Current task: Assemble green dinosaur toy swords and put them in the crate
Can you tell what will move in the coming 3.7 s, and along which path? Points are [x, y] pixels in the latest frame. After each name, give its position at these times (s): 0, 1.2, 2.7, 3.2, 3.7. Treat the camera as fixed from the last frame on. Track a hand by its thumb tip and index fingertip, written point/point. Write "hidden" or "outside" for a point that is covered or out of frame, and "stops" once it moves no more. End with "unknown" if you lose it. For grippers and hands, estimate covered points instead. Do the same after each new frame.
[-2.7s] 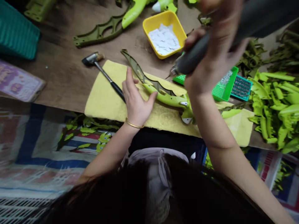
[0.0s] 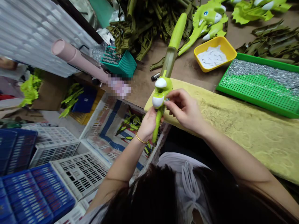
assembled green dinosaur toy: [162, 92] [145, 128] [119, 131] [126, 139] [128, 130]
black-handled hammer: [156, 77] [179, 98] [205, 92] [187, 104] [195, 102]
left hand: [157, 104]/[161, 113] [144, 138]/[137, 134] [126, 137]/[117, 137] [131, 140]/[129, 140] [139, 132]/[138, 128]
right hand: [165, 104]/[166, 102] [189, 125]/[187, 111] [210, 131]/[219, 112] [189, 122]/[197, 109] [193, 125]/[197, 111]

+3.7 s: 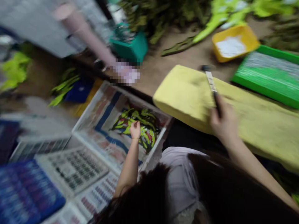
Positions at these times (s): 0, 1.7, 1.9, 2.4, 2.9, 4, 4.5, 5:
black-handled hammer: [213, 88] [196, 84] stops
hollow green dinosaur shell half: hidden outside outside outside [293, 110] [281, 114] [278, 113] [297, 112]
small button-battery light module: hidden outside outside outside outside [278, 125] [274, 124] [273, 123]
long olive openwork blade: [178, 47] [178, 47] [178, 47] [178, 47] [178, 47] [174, 47] [169, 54] [234, 73]
left hand: [143, 124]/[141, 120] outside/[288, 102] outside/[282, 103] outside/[279, 102] outside/[278, 102] [210, 51]/[206, 43] [172, 60]/[162, 53] [281, 105]/[287, 98]
right hand: [209, 111]/[212, 98] outside outside outside outside [287, 120]/[286, 120] [288, 121]/[285, 121] [284, 127]/[282, 125]

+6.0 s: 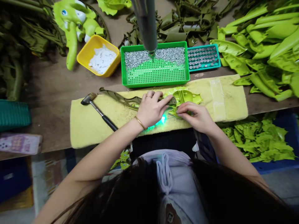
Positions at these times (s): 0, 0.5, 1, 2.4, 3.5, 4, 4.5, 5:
hollow green dinosaur shell half: [181, 100] [175, 105] [180, 98] [177, 97] [178, 97] [178, 96] [182, 98] [182, 98]
long olive openwork blade: [132, 102] [130, 105] [132, 107] [141, 107] [138, 108] [138, 110] [136, 109] [140, 109]
left hand: [168, 107]/[172, 97] [169, 107]/[171, 98] [167, 109]/[169, 100] [133, 115]/[131, 105] [137, 93]/[137, 93] [145, 93]/[145, 87] [175, 105]/[175, 104] [174, 105]/[169, 102]
right hand: [179, 115]/[178, 116] [173, 101]/[172, 98] [172, 112]/[173, 110] [175, 109]/[175, 107] [174, 110]/[173, 108] [174, 108]/[173, 106] [173, 115]/[177, 100] [176, 109]/[175, 105]

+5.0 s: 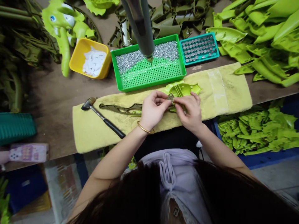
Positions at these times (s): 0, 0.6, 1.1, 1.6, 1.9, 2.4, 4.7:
hollow green dinosaur shell half: [180, 93] [180, 92] [179, 92] [181, 95] [182, 94] [182, 95] [174, 89]
long olive openwork blade: [135, 110] [134, 111] [132, 109] [136, 109] [136, 109] [136, 108] [88, 94]
green dinosaur shell with blue eye: [57, 20] [57, 20] [57, 20] [57, 20] [57, 20] [57, 20] [114, 119]
left hand: [172, 102]/[167, 98] [172, 110]/[171, 103] [172, 111]/[173, 106] [177, 113]/[175, 108] [178, 107]/[174, 109] [178, 106]/[174, 109] unknown
right hand: [176, 106]/[173, 101] [176, 108]/[177, 108] [176, 106]/[178, 109] [181, 109]/[181, 109] [185, 106]/[185, 103] [184, 112]/[182, 111] [139, 129]/[121, 110]

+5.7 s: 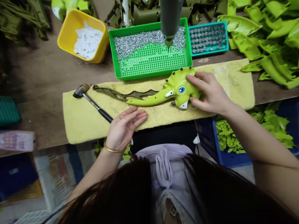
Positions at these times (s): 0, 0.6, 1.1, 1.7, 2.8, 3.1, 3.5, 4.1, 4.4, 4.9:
hollow green dinosaur shell half: [185, 100] [178, 103] [176, 103] hidden hidden hidden hidden hidden hidden hidden
long olive openwork blade: [128, 96] [118, 91] [95, 92] [81, 96] [112, 99] [92, 102] [92, 99] [96, 98] [88, 97] [78, 92]
green dinosaur shell with blue eye: [180, 90] [179, 91] [179, 90] [176, 74] [172, 97] [170, 87] [173, 87] [174, 89] [170, 88] [167, 79]
long olive openwork blade: hidden hidden hidden hidden hidden outside outside outside outside [268, 7]
left hand: [138, 113]/[138, 109] [137, 92]/[137, 94] [142, 107]/[147, 95] [134, 90]/[137, 79] [179, 104]/[173, 84] [172, 99]/[173, 73] [176, 98]/[169, 84] [177, 100]/[174, 80] [172, 95]/[173, 76] [172, 91]/[174, 76]
right hand: [191, 100]/[186, 78] [191, 99]/[190, 79] [201, 72]/[196, 92] [157, 96]/[154, 73] unknown

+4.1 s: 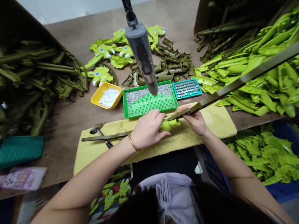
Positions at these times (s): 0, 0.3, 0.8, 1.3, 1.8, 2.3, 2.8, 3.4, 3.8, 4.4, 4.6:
long olive openwork blade: [111, 137] [106, 137] [100, 134] [97, 139] [97, 139] [102, 130] [108, 121] [119, 138] [119, 141] [120, 135] [119, 135]
green dinosaur shell with blue eye: [164, 125] [162, 124] [160, 119] [162, 116] [161, 118] [163, 124] [154, 125] [148, 123] stops
long olive openwork blade: [229, 89] [225, 81] [208, 80] [201, 70] [205, 71] [234, 66] [200, 83] [197, 81] [196, 82] [200, 87] [202, 85]
short olive grip piece: hidden hidden [166, 73] [180, 108] [177, 106] [184, 117] [174, 108] [180, 108] stops
narrow lime-green cover piece: hidden hidden hidden hidden hidden hidden [211, 89] [200, 104] [194, 104] [193, 100] [194, 100]
left hand: [169, 132]/[165, 118] [165, 129]/[164, 115] [165, 126]/[165, 114] [168, 119]/[166, 106] [169, 121]/[167, 110] [175, 133]/[175, 114] [177, 113]/[172, 110] [181, 110]/[178, 107] [182, 112]/[178, 95] [181, 115]/[181, 100] [182, 116]/[179, 101]
right hand: [181, 113]/[177, 112] [175, 123]/[173, 114] [166, 79]/[168, 74] [178, 116]/[185, 111] [172, 114]/[181, 108] [167, 122]/[169, 120] [213, 91]/[212, 88] [202, 96]/[197, 96] [204, 93]/[194, 95] [185, 107]/[183, 107] [185, 110]/[184, 110]

